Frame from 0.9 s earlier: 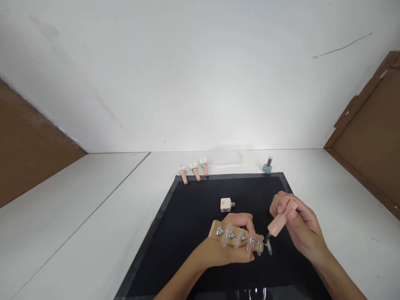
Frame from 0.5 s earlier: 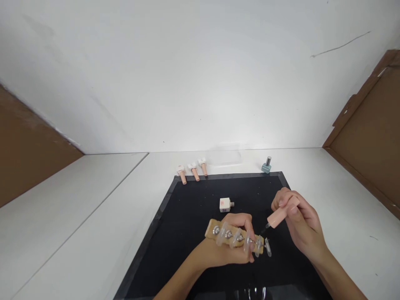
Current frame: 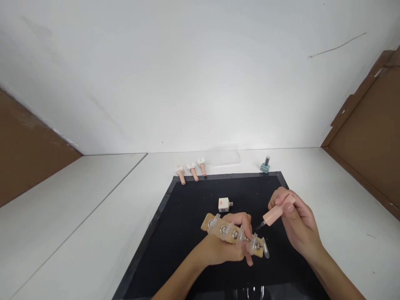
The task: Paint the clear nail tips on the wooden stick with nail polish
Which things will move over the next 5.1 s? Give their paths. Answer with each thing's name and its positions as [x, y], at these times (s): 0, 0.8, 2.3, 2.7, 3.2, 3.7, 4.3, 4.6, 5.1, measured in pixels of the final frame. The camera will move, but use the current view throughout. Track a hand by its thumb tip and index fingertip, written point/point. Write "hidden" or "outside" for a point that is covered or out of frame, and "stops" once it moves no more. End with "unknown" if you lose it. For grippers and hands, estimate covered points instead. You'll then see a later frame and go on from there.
pink nail polish brush cap: [278, 211] [273, 219] [274, 212] [273, 224] [275, 215] [274, 226] [277, 214] [275, 224] [274, 216]
left hand: [256, 253]/[245, 244] [248, 241]/[242, 234] [250, 256]/[244, 243] [255, 249]/[247, 240] [259, 258]/[247, 242] [263, 259]/[251, 242] [264, 263]/[251, 245] [257, 251]/[248, 240] [253, 255]/[244, 243]
right hand: [287, 203]/[275, 211] [286, 212]/[271, 216] [282, 205]/[272, 210] [283, 219]/[270, 223] [280, 206]/[273, 215] [277, 219]/[270, 229] [279, 202]/[275, 214] [284, 215]/[272, 223] [282, 208]/[271, 215]

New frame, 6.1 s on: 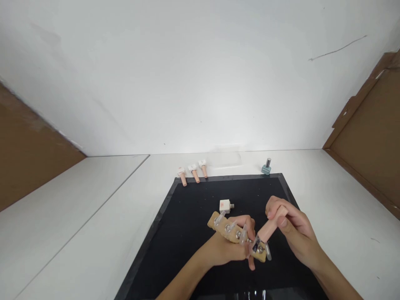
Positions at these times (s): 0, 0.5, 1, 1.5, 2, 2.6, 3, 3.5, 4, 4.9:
wooden stick with clear nail tips: [238, 237] [239, 239] [238, 242] [234, 230] [232, 223] [242, 204] [256, 205] [249, 230] [241, 234] [239, 232]
pink nail polish brush cap: [272, 225] [271, 231] [278, 222] [272, 196] [263, 200] [270, 191] [282, 186] [262, 204] [252, 210] [267, 201]
white square nail polish bottle: [225, 206] [225, 206] [225, 206] [225, 206] [225, 206] [225, 206] [225, 206] [225, 211] [224, 207] [233, 208]
left hand: [255, 259]/[248, 245] [263, 261]/[250, 247] [262, 267]/[250, 250] [253, 240]/[248, 233] [252, 230]/[244, 222] [250, 225]/[245, 202] [215, 197]/[212, 187] [220, 219]/[225, 204] [222, 212]/[224, 206] [236, 217]/[231, 207]
right hand: [281, 216]/[269, 224] [276, 216]/[268, 227] [278, 210]/[272, 224] [275, 201]/[266, 195] [257, 228]/[259, 212] [260, 209]/[268, 197] [276, 204]/[282, 192] [261, 225]/[265, 211] [259, 231]/[256, 221] [272, 200]/[260, 199]

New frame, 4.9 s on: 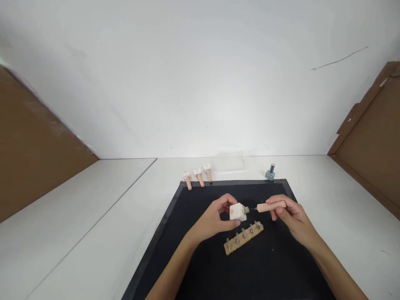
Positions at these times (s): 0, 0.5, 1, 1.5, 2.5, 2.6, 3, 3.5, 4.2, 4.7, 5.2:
pink nail polish brush cap: [271, 207] [265, 204] [267, 205] [269, 204] [258, 213] [256, 212] [258, 209] [260, 216] [261, 221] [260, 216] [264, 221]
white square nail polish bottle: [238, 212] [240, 214] [238, 211] [237, 211] [234, 214] [233, 213] [236, 214] [235, 218] [239, 223] [238, 220] [243, 224]
left hand: [240, 222]/[236, 212] [240, 224]/[238, 213] [241, 222]/[237, 211] [241, 221]/[237, 209] [237, 212]/[240, 215] [238, 211]/[240, 214] [241, 219]/[238, 213] [240, 218]/[240, 218] [241, 225]/[241, 221] [240, 223]/[239, 218] [247, 238]/[242, 223]
right hand: [276, 206]/[264, 204] [271, 202]/[262, 203] [273, 203]/[263, 203] [275, 203]/[265, 203] [260, 213]/[251, 212] [261, 213]/[250, 211] [262, 210]/[253, 215] [260, 212]/[260, 222] [262, 208]/[267, 229] [263, 214]/[256, 226] [261, 208]/[271, 228]

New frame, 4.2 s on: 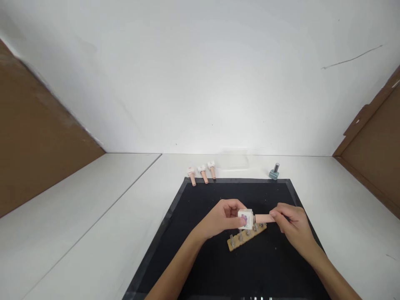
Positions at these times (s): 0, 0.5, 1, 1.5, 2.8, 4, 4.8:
pink nail polish brush cap: [267, 218] [267, 214] [270, 219] [264, 216] [280, 201] [282, 209] [278, 210]
white square nail polish bottle: [246, 219] [245, 216] [250, 221] [244, 217] [235, 205] [238, 211] [241, 212]
left hand: [248, 221]/[246, 218] [247, 220]/[245, 215] [253, 235]/[248, 220] [251, 221]/[242, 217] [241, 209]/[234, 203] [238, 213]/[240, 205] [244, 214]/[244, 207]
right hand: [269, 206]/[272, 227] [270, 212]/[262, 224] [267, 206]/[276, 226] [264, 213]/[259, 220] [282, 200]/[277, 201] [287, 210]/[286, 226] [286, 211]/[282, 228]

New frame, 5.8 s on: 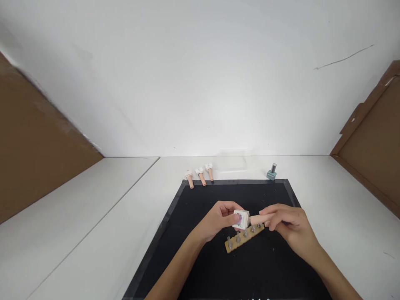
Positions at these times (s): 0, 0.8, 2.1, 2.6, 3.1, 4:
wooden stick with clear nail tips: [244, 238] [244, 238] [244, 238] [244, 238] [247, 238] [249, 221]
pink nail polish brush cap: [264, 218] [265, 216] [284, 216] [286, 198] [286, 195] [277, 235]
white square nail polish bottle: [241, 220] [242, 219] [239, 210] stops
left hand: [242, 216]/[245, 217] [244, 216]/[244, 216] [238, 214]/[240, 200] [243, 228]/[247, 216] [239, 245]/[249, 223] [239, 230]/[242, 207]
right hand: [272, 217]/[269, 236] [270, 215]/[272, 232] [289, 218]/[296, 239] [289, 198]/[292, 194] [290, 194]/[291, 185] [259, 222]/[256, 218]

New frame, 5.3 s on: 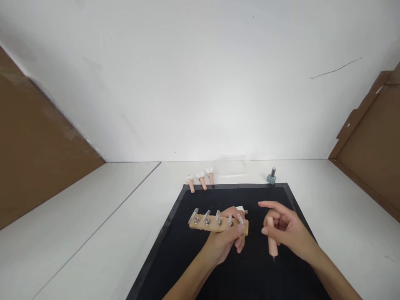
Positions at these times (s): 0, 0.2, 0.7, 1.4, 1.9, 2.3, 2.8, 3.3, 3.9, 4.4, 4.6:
wooden stick with clear nail tips: [218, 224] [220, 227] [228, 231] [229, 231] [232, 231] [232, 231] [231, 231] [234, 233] stops
pink nail polish brush cap: [272, 238] [281, 226] [277, 217] [276, 221] [275, 224] [276, 222] [283, 221] [278, 223] [277, 223] [275, 229] [276, 226]
left hand: [245, 224]/[241, 226] [249, 235]/[245, 236] [259, 240]/[254, 246] [258, 241]/[253, 246] [258, 244]/[254, 248] [258, 243]/[254, 248] [257, 242]/[255, 248] stops
right hand: [259, 227]/[254, 207] [275, 211]/[270, 198] [281, 214]/[275, 200] [277, 218]/[272, 219] [275, 224]/[272, 229] [275, 222]/[272, 229] [288, 221]/[280, 224] [275, 223]/[273, 224] [273, 222]/[272, 224] [271, 231]/[270, 234] [272, 227]/[271, 230]

